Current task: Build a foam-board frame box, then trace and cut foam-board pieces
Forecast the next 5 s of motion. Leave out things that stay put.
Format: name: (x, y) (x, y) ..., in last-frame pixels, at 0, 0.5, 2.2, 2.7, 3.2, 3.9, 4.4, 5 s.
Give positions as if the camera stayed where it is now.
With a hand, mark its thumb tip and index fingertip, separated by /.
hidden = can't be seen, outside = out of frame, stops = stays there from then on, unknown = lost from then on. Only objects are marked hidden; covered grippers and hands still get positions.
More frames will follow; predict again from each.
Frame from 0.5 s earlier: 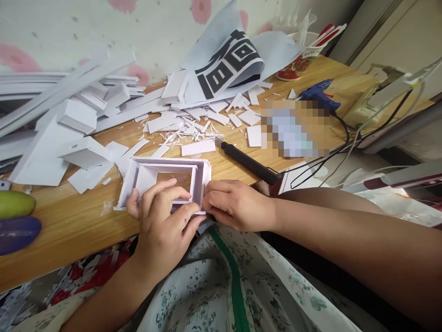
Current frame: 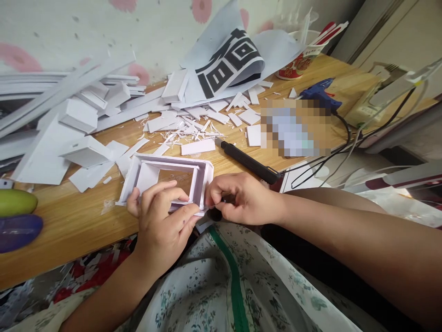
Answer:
white foam-board frame box: (168, 183) (164, 171) (176, 173) (163, 157) (163, 157) (171, 146) (170, 142) (168, 142)
blue hot glue gun: (320, 94) (320, 94) (323, 82) (360, 33) (238, 143) (244, 151) (237, 151) (246, 149)
left hand: (197, 205)/(199, 213) (193, 190)/(191, 199) (169, 181)/(190, 143) (185, 171)/(188, 125) (191, 170)/(187, 124) (190, 168)/(175, 108) (188, 167)/(164, 102) (185, 167)/(157, 100)
right hand: (223, 205)/(223, 208) (235, 192)/(230, 198) (320, 102)/(325, 92) (351, 70)/(351, 53) (240, 173)/(243, 173) (243, 180)/(251, 182) (238, 181)/(250, 186) (243, 180)/(255, 184)

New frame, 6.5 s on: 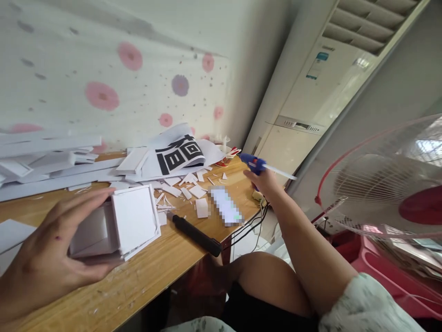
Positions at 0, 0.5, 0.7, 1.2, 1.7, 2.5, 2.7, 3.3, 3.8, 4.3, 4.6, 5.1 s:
white foam-board frame box: (114, 224) (120, 223) (123, 223) (120, 232) (118, 232) (115, 229) (115, 230) (111, 231) (113, 233) (112, 230) (106, 217) (120, 222)
blue hot glue gun: (253, 163) (234, 174) (236, 178) stops
right hand: (241, 173)/(244, 177) (231, 178)/(234, 176) (220, 176)/(227, 162) (126, 269)/(117, 191) (126, 265)/(114, 197) (150, 240)/(117, 196) (150, 239)/(117, 198) (146, 239)/(111, 203) (145, 241)/(114, 202) (138, 242)/(114, 202) (131, 325)/(135, 320) outside

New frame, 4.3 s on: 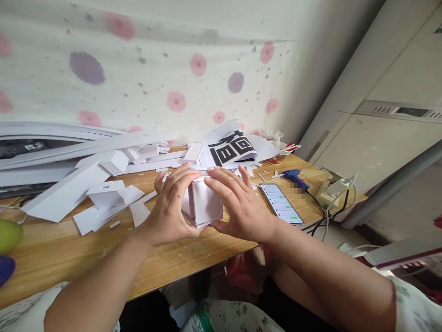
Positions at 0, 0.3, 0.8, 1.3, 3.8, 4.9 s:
white foam-board frame box: (199, 200) (193, 191) (199, 197) stops
left hand: (204, 215)/(201, 176) (197, 205)/(194, 170) (197, 210)/(200, 177) (197, 208)/(196, 177) (201, 210)/(199, 180) (203, 210)/(193, 176)
right hand: (213, 215)/(204, 179) (223, 268)/(224, 267) (220, 303)/(219, 299) (210, 320)/(227, 289) unknown

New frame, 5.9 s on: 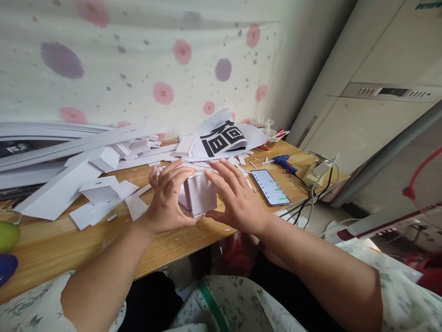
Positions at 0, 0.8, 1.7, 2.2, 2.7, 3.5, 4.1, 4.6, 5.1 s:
white foam-board frame box: (197, 194) (197, 199) (197, 178) (202, 183) (189, 218) (186, 223) stops
left hand: (199, 207)/(195, 174) (191, 208)/(202, 174) (154, 190)/(160, 145) (178, 209)/(167, 156) (173, 248)/(154, 199) (138, 230)/(138, 210) (162, 190)/(167, 188) (140, 178)/(146, 177) (151, 179)/(155, 179)
right hand: (206, 209)/(203, 173) (212, 214)/(201, 179) (227, 205)/(240, 156) (233, 211)/(244, 155) (220, 239)/(202, 179) (213, 212)/(199, 178) (217, 173)/(220, 175) (212, 177)/(216, 178) (205, 176)/(209, 176)

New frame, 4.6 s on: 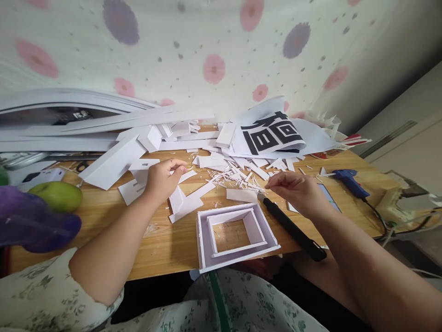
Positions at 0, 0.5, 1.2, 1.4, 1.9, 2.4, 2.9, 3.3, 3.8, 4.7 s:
white foam-board frame box: (235, 235) (235, 235) (235, 235) (235, 235) (235, 235) (235, 235) (233, 239) (220, 242) (214, 238) (179, 149)
left hand: (182, 168)/(187, 167) (196, 173)/(199, 173) (248, 186)/(244, 186) (247, 188)/(242, 190) (228, 174)/(223, 177) (221, 170)/(214, 175) (198, 173)/(199, 171) (211, 180)/(209, 175) (210, 187)/(210, 178) unknown
right hand: (265, 186)/(269, 187) (266, 188)/(269, 187) (260, 204)/(249, 184) (260, 209)/(247, 186) (279, 185)/(273, 183) (273, 185)/(270, 183) (255, 268)/(238, 199) (247, 265)/(215, 209) (241, 262)/(207, 207) (186, 154)/(173, 127)

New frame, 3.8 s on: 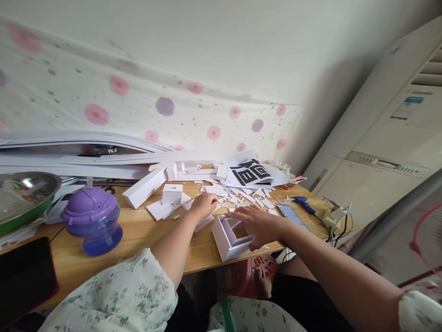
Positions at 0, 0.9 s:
white foam-board frame box: (232, 235) (197, 179)
right hand: (252, 250)/(225, 215) (202, 182)/(194, 164)

